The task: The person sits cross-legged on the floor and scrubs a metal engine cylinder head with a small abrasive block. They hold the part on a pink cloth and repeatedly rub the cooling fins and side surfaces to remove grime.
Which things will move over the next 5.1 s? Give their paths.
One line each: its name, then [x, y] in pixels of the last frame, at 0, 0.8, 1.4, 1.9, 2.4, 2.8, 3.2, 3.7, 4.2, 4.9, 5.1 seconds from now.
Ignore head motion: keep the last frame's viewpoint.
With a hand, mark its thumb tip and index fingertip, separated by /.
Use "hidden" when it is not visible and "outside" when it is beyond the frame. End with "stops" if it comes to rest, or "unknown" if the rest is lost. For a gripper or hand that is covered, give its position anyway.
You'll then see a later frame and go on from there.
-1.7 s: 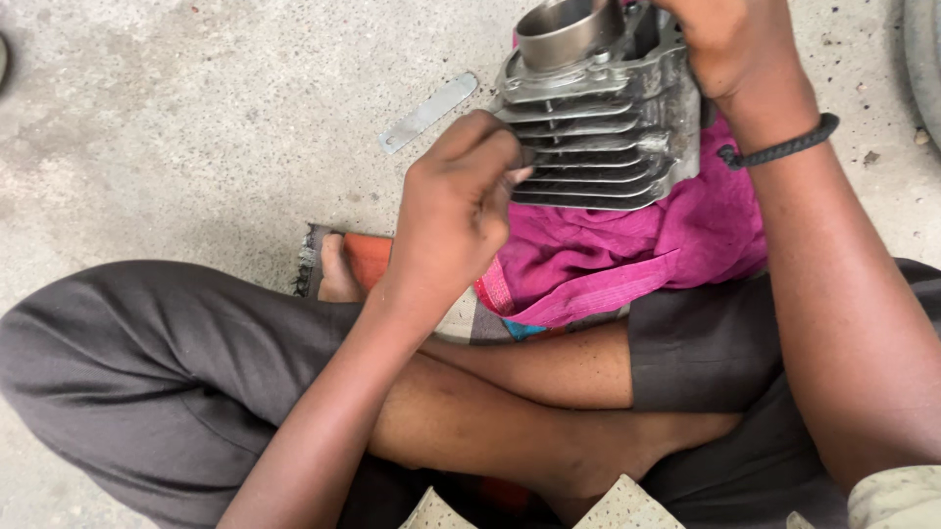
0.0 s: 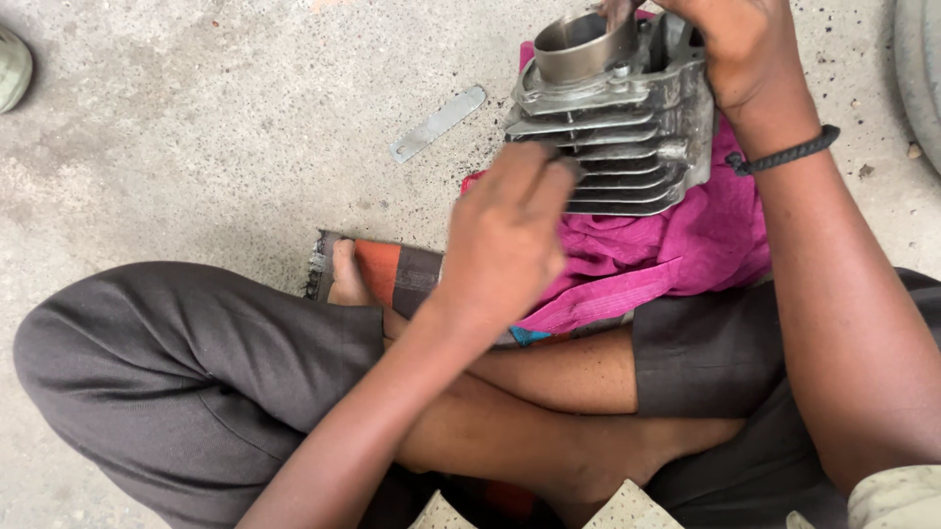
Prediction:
small dark abrasive block: [568, 165] [533, 177] [583, 171] [560, 166] [551, 172] [537, 162] [565, 164] [547, 157] [529, 150] [562, 150] [520, 154]
left hand: [536, 223]/[559, 178] [519, 231]/[534, 186] [555, 223]/[571, 177] [539, 228]/[559, 167] [539, 227]/[559, 172] [524, 232]/[538, 167] [549, 227]/[567, 171] [554, 218]/[575, 167] [509, 212]/[533, 154] [533, 218]/[557, 169] [508, 207]/[527, 163]

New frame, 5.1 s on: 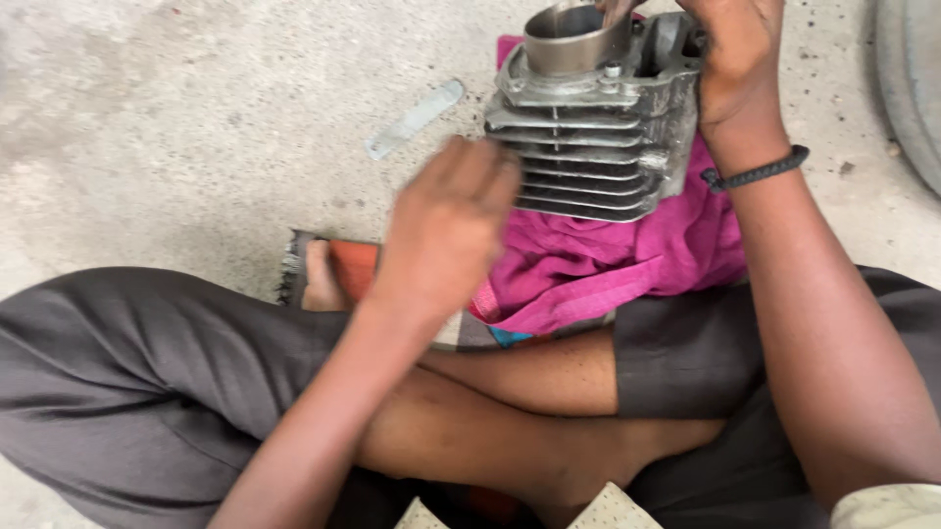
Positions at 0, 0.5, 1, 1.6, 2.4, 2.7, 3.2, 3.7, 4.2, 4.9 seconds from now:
finned metal engine cylinder: [591, 118] [588, 109] [597, 108] [618, 82] [618, 123] [624, 132] [625, 147] [617, 144] stops
small dark abrasive block: [507, 153] [522, 153] [547, 156] [527, 127] [551, 152] [571, 163] [569, 181] [553, 168] [540, 142] [545, 143]
left hand: [495, 208]/[515, 162] [498, 210]/[522, 170] [508, 206]/[533, 172] [485, 161]/[524, 129] [566, 194]/[556, 152] [593, 176]/[569, 136] [581, 190]/[571, 167] [551, 153]/[529, 122] [547, 163]/[549, 147] [546, 156]/[545, 135]
right hand: [688, 27]/[688, 12] [691, 22]/[693, 16] [685, 26]/[692, 17] outside [656, 46]/[675, 74] [653, 49]/[666, 57] [639, 66]/[668, 44] [628, 57]/[656, 40] [627, 62]/[662, 33] [623, 58]/[673, 35]

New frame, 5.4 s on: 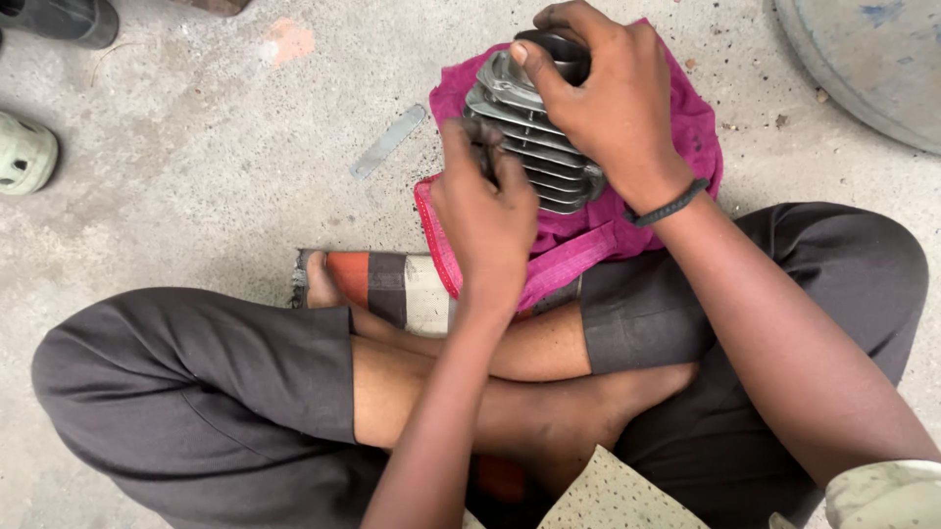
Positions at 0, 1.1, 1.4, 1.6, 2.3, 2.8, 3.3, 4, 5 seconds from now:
small dark abrasive block: [487, 144] [481, 141] [491, 137] [461, 137] [446, 194] [497, 169] [487, 161] [512, 182] [484, 182]
left hand: [491, 141]/[480, 125] [485, 141]/[485, 137] [491, 143]/[490, 144] [468, 129]/[473, 130] [446, 203]/[428, 168] [477, 208]/[491, 169] [465, 201]/[478, 167] [484, 220]/[486, 203] [458, 224]/[475, 185]
right hand: [521, 44]/[541, 18] [514, 34]/[529, 29] [518, 34]/[532, 17] [520, 37]/[537, 27] [508, 63]/[534, 36] [510, 54]/[537, 36] [512, 56]/[537, 44] [503, 71]/[536, 52] [510, 78]/[538, 60]

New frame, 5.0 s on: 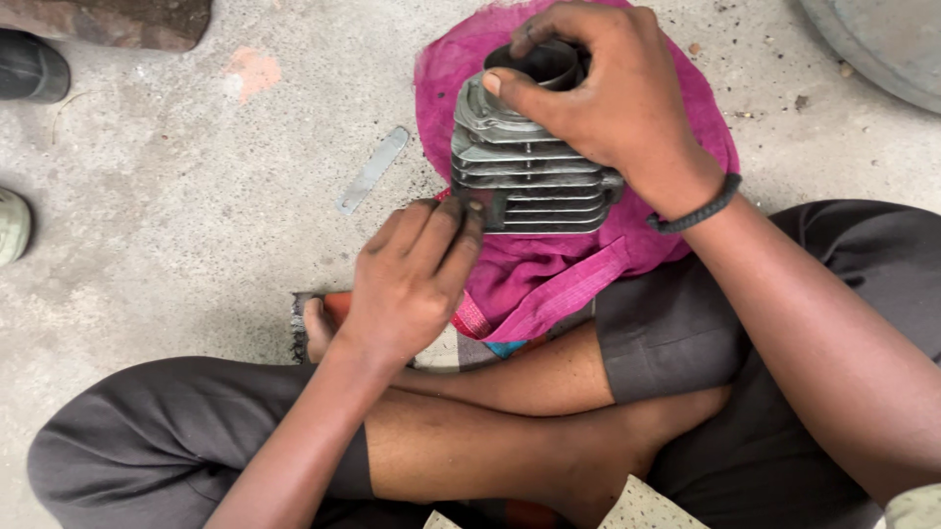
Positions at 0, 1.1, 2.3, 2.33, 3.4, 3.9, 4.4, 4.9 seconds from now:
small dark abrasive block: [484, 206] [505, 205] [498, 201] [495, 202] [497, 201] [504, 194] [504, 192] [483, 197]
left hand: [461, 254]/[474, 211] [505, 257]/[513, 211] [502, 261]/[509, 203] [500, 264]/[509, 206] [499, 256]/[508, 204] [509, 249]/[518, 198] [507, 254]/[513, 196] [465, 247]/[484, 199]

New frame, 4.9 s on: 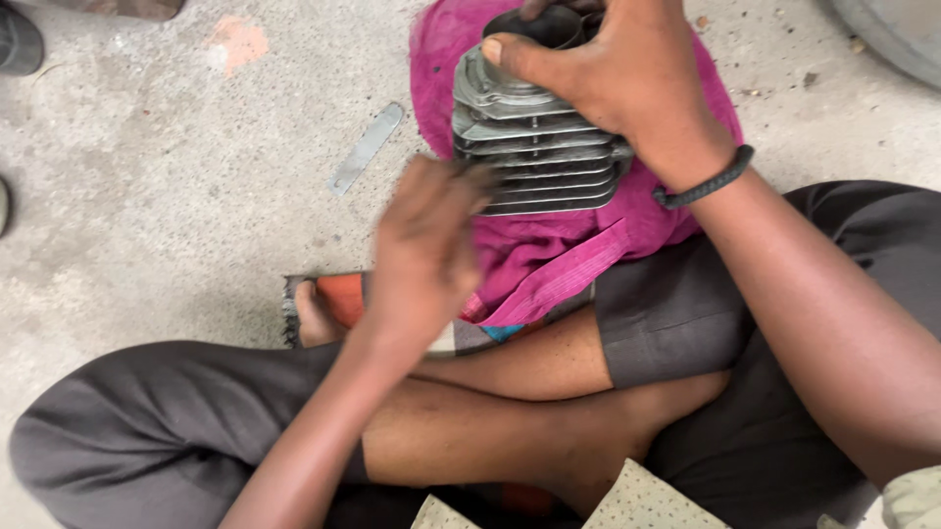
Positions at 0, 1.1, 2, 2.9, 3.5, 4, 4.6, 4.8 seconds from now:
small dark abrasive block: [479, 175] [458, 185] [491, 170] [506, 173] [486, 184] [507, 161] [494, 168] [506, 152]
left hand: [460, 227]/[481, 176] [441, 211]/[440, 166] [492, 224]/[504, 171] [523, 232]/[531, 185] [502, 224]/[515, 180] [511, 218]/[522, 173] [498, 212]/[507, 173] [514, 204]/[518, 163]
right hand: [495, 50]/[533, 19] [486, 37]/[528, 12] [493, 45]/[537, 23] [489, 52]/[535, 26] [487, 45]/[534, 25] [493, 32]/[533, 28] [491, 39]/[534, 22] [487, 31]/[533, 20]

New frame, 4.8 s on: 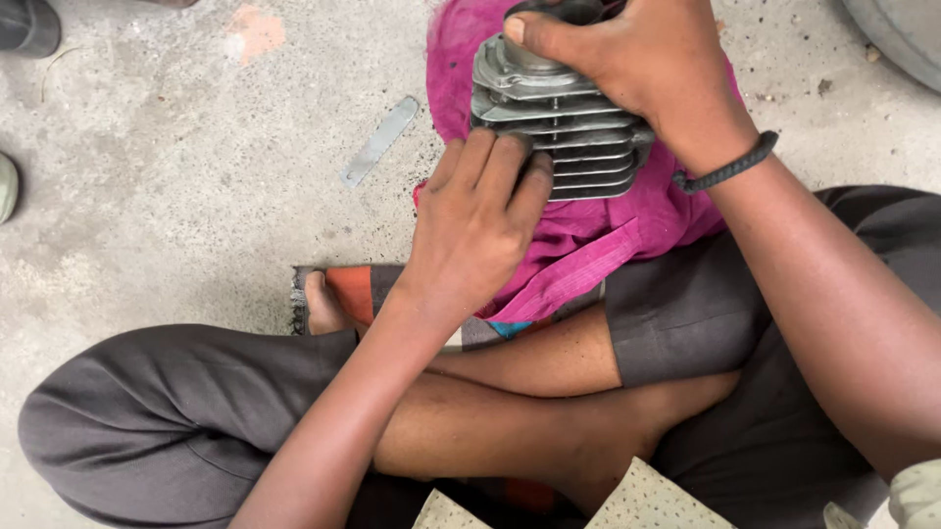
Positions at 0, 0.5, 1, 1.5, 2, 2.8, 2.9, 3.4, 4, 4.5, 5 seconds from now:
small dark abrasive block: [526, 148] [527, 156] [510, 157] [495, 157] [525, 151] [512, 174] [428, 191] [448, 179] [546, 159] [583, 153] [577, 153]
left hand: [531, 201]/[538, 160] [520, 209]/[542, 164] [500, 221]/[528, 161] [491, 221]/[513, 159] [522, 216]/[548, 161] [480, 223]/[508, 188] [428, 213]/[451, 191] [436, 192]/[430, 182] [544, 215]/[569, 160] [568, 215]/[593, 159] [583, 213]/[600, 164]
right hand: [515, 29]/[557, 21] [521, 35]/[567, 28] [521, 40]/[560, 31] [516, 35]/[566, 29] [516, 38]/[560, 22] [525, 41]/[563, 7] [530, 39]/[568, 4] [528, 33]/outside [517, 32]/[558, 2] [514, 20]/outside [512, 37]/[559, 5]

